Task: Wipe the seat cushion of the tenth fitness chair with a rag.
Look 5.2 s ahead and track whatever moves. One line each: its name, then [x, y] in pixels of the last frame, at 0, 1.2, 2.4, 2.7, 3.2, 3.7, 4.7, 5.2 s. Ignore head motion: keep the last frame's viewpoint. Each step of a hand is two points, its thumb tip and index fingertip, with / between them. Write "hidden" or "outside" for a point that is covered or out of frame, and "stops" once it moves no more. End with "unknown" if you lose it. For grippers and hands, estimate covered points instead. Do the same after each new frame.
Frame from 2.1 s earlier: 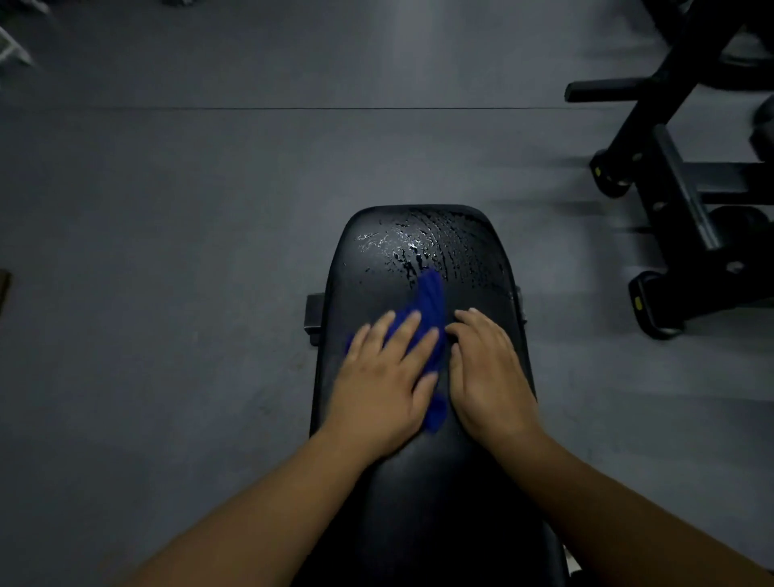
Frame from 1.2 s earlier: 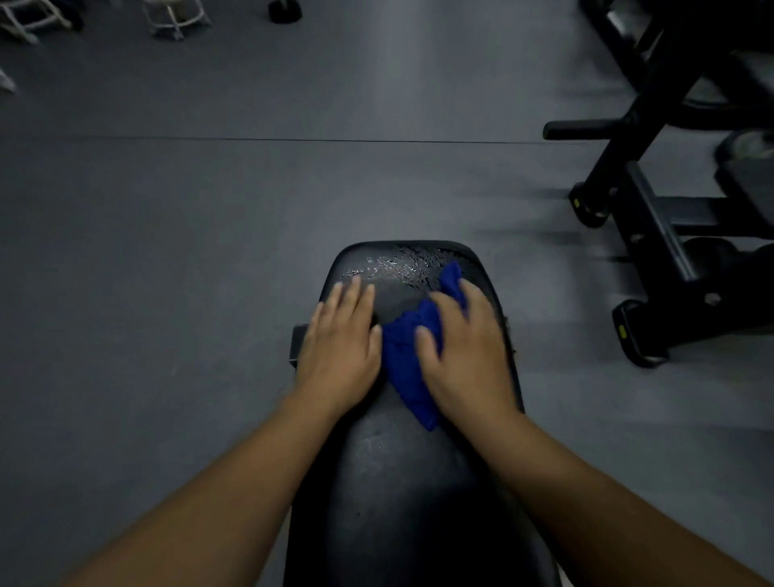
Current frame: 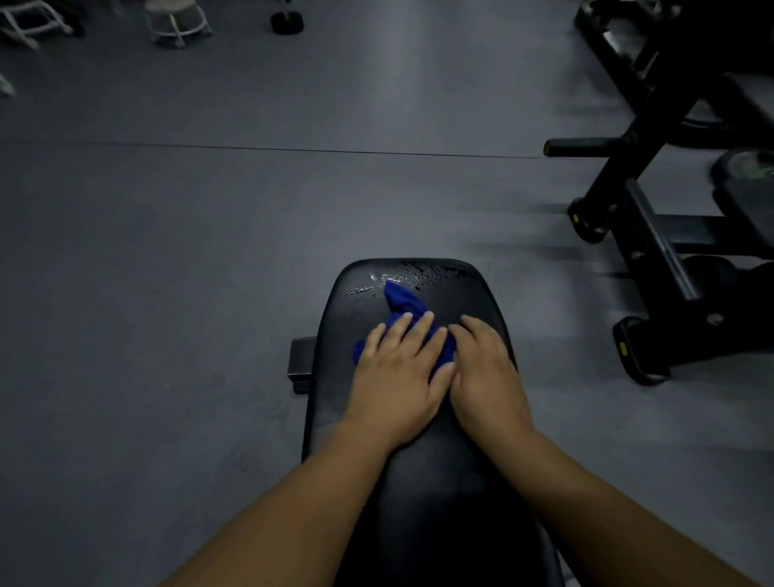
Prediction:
blue rag: [409, 320] [407, 304] [460, 452] [403, 393] [362, 418] [432, 495] [514, 381] hidden
left hand: [451, 362]/[444, 325] [376, 311]/[367, 282] [437, 494]/[427, 439] [373, 398]/[371, 350] [319, 382]/[306, 335] [395, 513]/[381, 427] [355, 460]/[278, 201] unknown
right hand: [460, 357]/[456, 326] [390, 313]/[408, 276] [449, 482]/[473, 423] [383, 399]/[410, 349] [326, 445]/[331, 384] [462, 487]/[450, 419] [541, 447]/[532, 320] unknown

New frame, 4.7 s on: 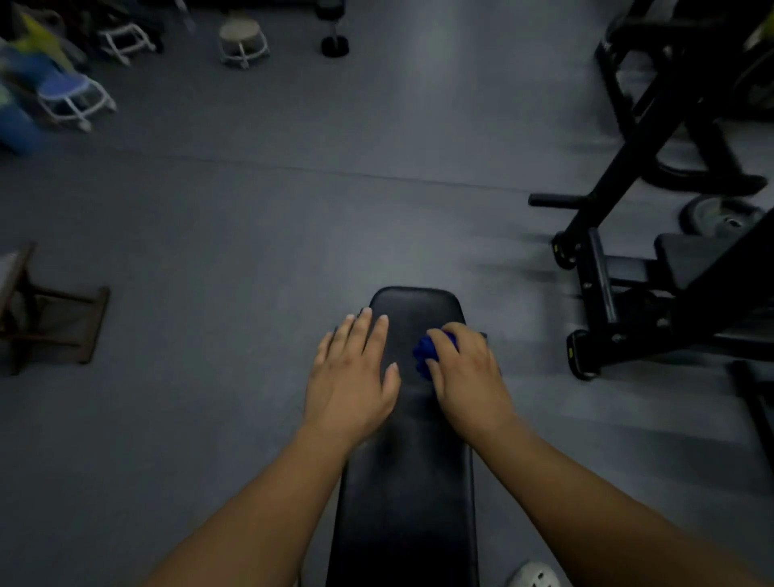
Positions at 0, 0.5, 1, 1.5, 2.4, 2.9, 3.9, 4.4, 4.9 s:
blue rag: [428, 353] [434, 391] hidden hidden hidden hidden hidden hidden hidden
left hand: [391, 361]/[378, 312] [325, 370]/[298, 221] unknown
right hand: [432, 369]/[435, 339] [450, 390]/[470, 313] unknown

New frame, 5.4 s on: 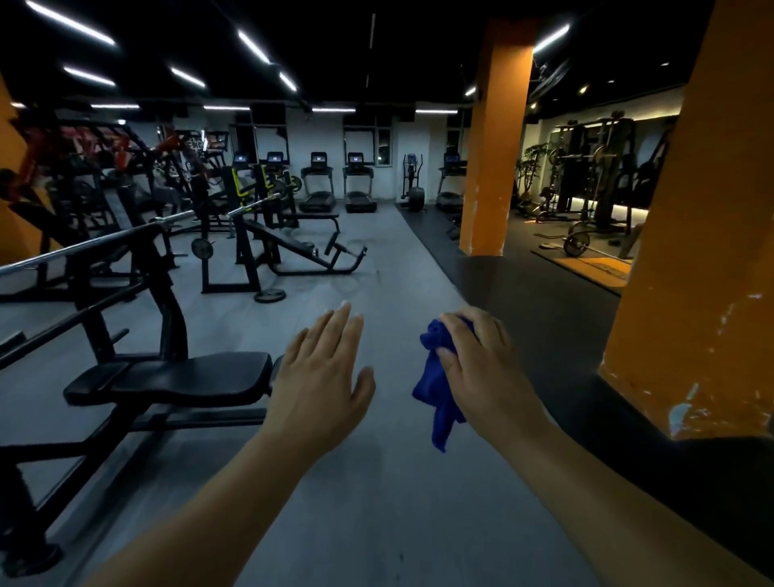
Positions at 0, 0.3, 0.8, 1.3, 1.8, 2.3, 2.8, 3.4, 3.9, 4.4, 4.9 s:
blue rag: [438, 378] [422, 298] [411, 240] [406, 217] [403, 206] [401, 203] [396, 197] [386, 191] [375, 188] [363, 186] [345, 185]
left hand: [370, 361]/[356, 302] [387, 278]/[380, 248] [385, 228]/[379, 211] [391, 206]/[389, 194] [392, 201]/[390, 193] [392, 196]/[391, 190] [388, 192]/[386, 187] [380, 187]/[378, 183] [370, 186]/[367, 182] [357, 184]/[354, 180] [341, 183]/[337, 181]
right hand: [445, 349]/[443, 322] [427, 273]/[427, 260] [413, 227]/[413, 220] [407, 207]/[408, 202] [404, 199]/[404, 196] [402, 198]/[402, 196] [396, 193]/[396, 191] [386, 187]/[386, 186] [375, 185]/[375, 184] [362, 183]/[361, 182] [344, 182]/[343, 182]

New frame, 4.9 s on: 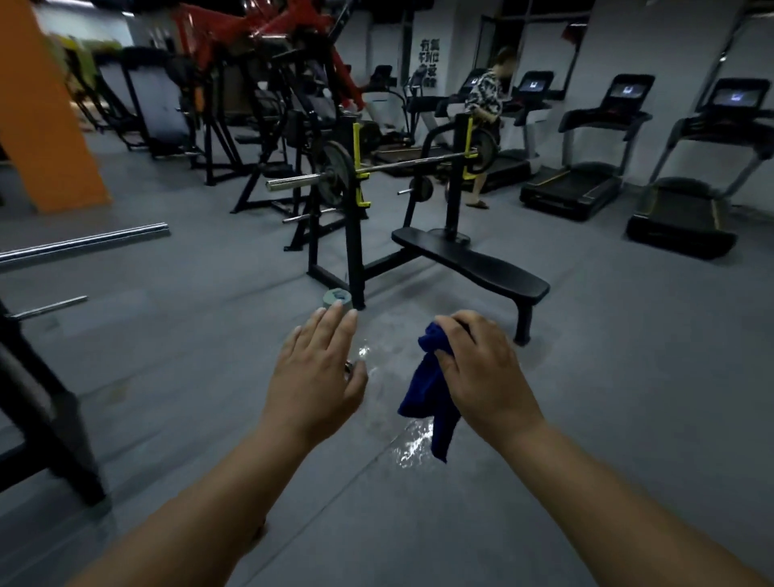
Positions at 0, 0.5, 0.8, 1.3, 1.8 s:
blue rag: [431, 385] [409, 236] [397, 212] [359, 213] [346, 230]
left hand: [362, 360]/[351, 301] [382, 230]/[370, 207] [376, 210]/[363, 201] [344, 215]/[334, 208] [340, 231]/[329, 231]
right hand: [441, 350]/[441, 327] [413, 215]/[410, 211] [395, 203]/[392, 197] [359, 206]/[355, 203] [346, 226]/[341, 225]

